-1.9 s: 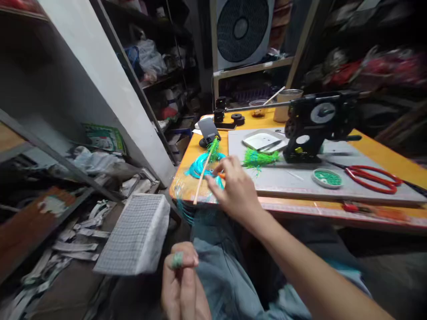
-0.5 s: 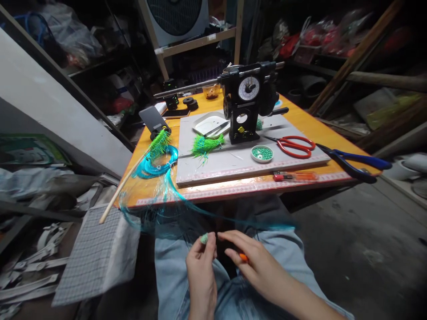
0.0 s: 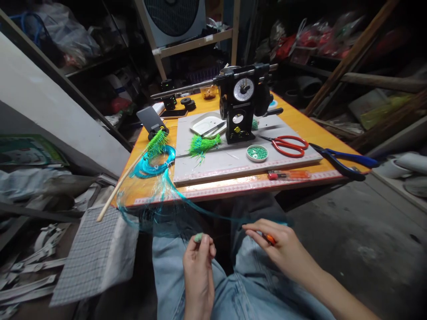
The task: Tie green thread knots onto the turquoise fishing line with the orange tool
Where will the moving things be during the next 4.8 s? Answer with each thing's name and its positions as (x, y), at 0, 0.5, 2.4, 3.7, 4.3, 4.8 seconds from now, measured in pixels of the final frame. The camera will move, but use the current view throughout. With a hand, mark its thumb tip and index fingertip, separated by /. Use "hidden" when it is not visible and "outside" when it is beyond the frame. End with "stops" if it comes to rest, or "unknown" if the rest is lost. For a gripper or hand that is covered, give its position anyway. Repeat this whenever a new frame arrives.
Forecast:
orange hook tool: (269, 238) (293, 267) (218, 172) (290, 256) (286, 248) (278, 249)
green thread piece: hidden hidden hidden (275, 241) (273, 227) (262, 225)
left hand: (209, 235)/(209, 239) (202, 249)/(202, 255) unknown
right hand: (252, 230)/(243, 228) (265, 258)/(268, 274) (211, 165)/(202, 171) (244, 257)/(238, 258) (251, 236)/(244, 232) (244, 244)/(241, 238)

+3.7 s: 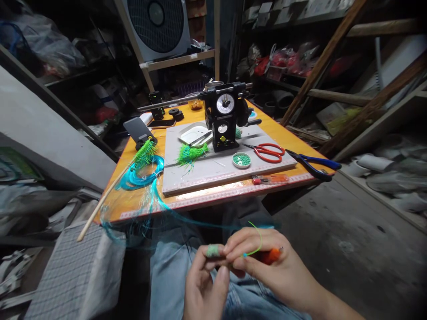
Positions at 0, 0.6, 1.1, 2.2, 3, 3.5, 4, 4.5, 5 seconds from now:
orange hook tool: (271, 256) (269, 249) (262, 251) (262, 253) (267, 249) (265, 253) (265, 255) (272, 260) (269, 258)
green thread piece: (258, 244) (257, 230) (248, 229) (248, 232) (249, 233) (250, 235) (253, 233) (271, 257) (267, 257)
left hand: (230, 262)/(228, 259) (234, 248)/(229, 257) (229, 249)/(225, 265) (238, 256)/(225, 271) (230, 261)/(226, 247) (222, 263)/(218, 261) (225, 262)/(211, 257) (222, 272)/(214, 249) (227, 267)/(226, 260)
right hand: (232, 262)/(226, 264) (237, 241)/(232, 238) (232, 249)/(229, 244) (229, 254)/(229, 246) (232, 246)/(235, 236) (227, 250)/(232, 237) (229, 249)/(232, 236) (233, 252)/(234, 234) (230, 257)/(230, 236)

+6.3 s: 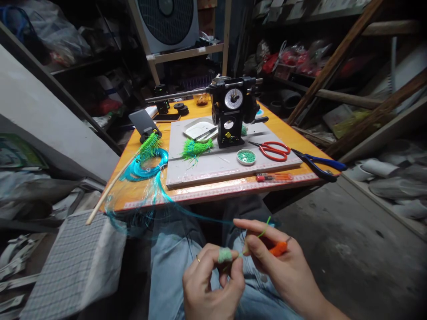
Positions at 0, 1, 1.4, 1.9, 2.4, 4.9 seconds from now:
orange hook tool: (279, 248) (267, 255) (266, 261) (266, 258) (264, 262) (249, 275)
green thread piece: (261, 235) (244, 246) (247, 235) (248, 241) (253, 237) (243, 249)
left hand: (233, 257)/(240, 262) (227, 261)/(225, 265) (228, 261)/(225, 261) (231, 258)/(222, 260) (232, 263)/(225, 265) (225, 252)/(226, 241)
right hand: (244, 234)/(233, 222) (231, 254)/(228, 253) (231, 251)/(231, 261) (232, 249)/(229, 255) (230, 252)/(228, 262) (229, 275)/(222, 277)

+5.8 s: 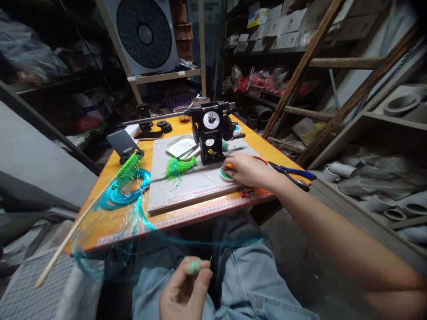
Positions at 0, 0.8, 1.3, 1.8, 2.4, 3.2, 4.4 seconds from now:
orange hook tool: (230, 165) (253, 261) (253, 266) (256, 269) (259, 274) (255, 273) (265, 296)
green thread piece: (210, 261) (222, 281) (221, 287) (219, 287) (215, 293) (209, 287) (211, 278)
small green bead: hidden (224, 271) (222, 280) hidden hidden hidden hidden
left hand: (211, 268)/(207, 265) (221, 284)/(218, 303) (223, 288)/(219, 306) (225, 284)/(215, 276) (214, 285)/(208, 280) (214, 285)/(195, 264) (220, 291)/(191, 264)
right hand: (222, 171)/(221, 166) (224, 271)/(231, 257) (221, 285)/(226, 266) (218, 280)/(217, 286) (223, 299)/(220, 273) (219, 297)/(225, 272) (233, 272)/(220, 273)

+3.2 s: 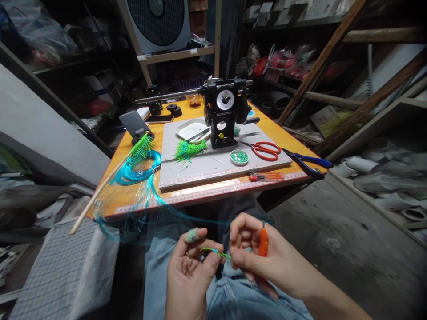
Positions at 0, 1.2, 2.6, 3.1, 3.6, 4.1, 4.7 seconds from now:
orange hook tool: (263, 244) (271, 264) (258, 262) (261, 260) (257, 271) (259, 273) (258, 262)
left hand: (223, 250)/(204, 233) (227, 257)/(201, 232) (222, 254)/(228, 255) (224, 252)/(218, 260) (214, 246)/(213, 258) (215, 245)/(212, 257) (222, 249)/(218, 257)
right hand: (227, 259)/(232, 242) (241, 242)/(228, 242) (233, 256)/(233, 264) (230, 255)/(231, 266) (221, 284)/(224, 294) (224, 291)/(228, 299) (224, 256)/(226, 268)

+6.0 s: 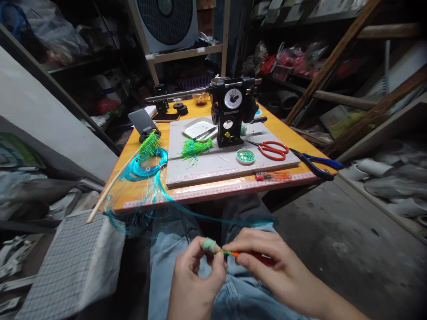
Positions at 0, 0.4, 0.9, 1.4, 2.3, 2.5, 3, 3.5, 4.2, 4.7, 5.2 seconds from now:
orange hook tool: (252, 256) (249, 255) (244, 237) (227, 245) (294, 183) (308, 169) (323, 155) (271, 251) (266, 252) (267, 248) (266, 245)
green thread piece: (226, 252) (225, 249) (217, 231) (218, 240) (215, 236) (210, 233) (219, 234) (227, 244) (229, 240) (232, 237) (231, 237)
blue and black pliers: (314, 163) (314, 163) (314, 163) (314, 163) (314, 163) (314, 163) (315, 150) (265, 255) (261, 258) (262, 253) (262, 250)
left hand: (220, 251)/(221, 260) (220, 247)/(223, 256) (215, 235)/(218, 242) (218, 238)/(216, 251) (214, 243)/(208, 254) (205, 236)/(201, 250) (212, 238)/(209, 255) (216, 254)/(223, 265) (231, 245)/(226, 255) (230, 244)/(237, 246) (225, 251)/(237, 264)
right hand: (237, 254)/(220, 250) (237, 255)/(218, 247) (234, 242)/(217, 229) (227, 250)/(219, 254) (247, 242)/(226, 221) (303, 181)/(293, 163) (317, 159)/(314, 160) (269, 267)/(259, 245) (264, 265)/(255, 260) (265, 259)/(255, 251) (263, 253)/(253, 247)

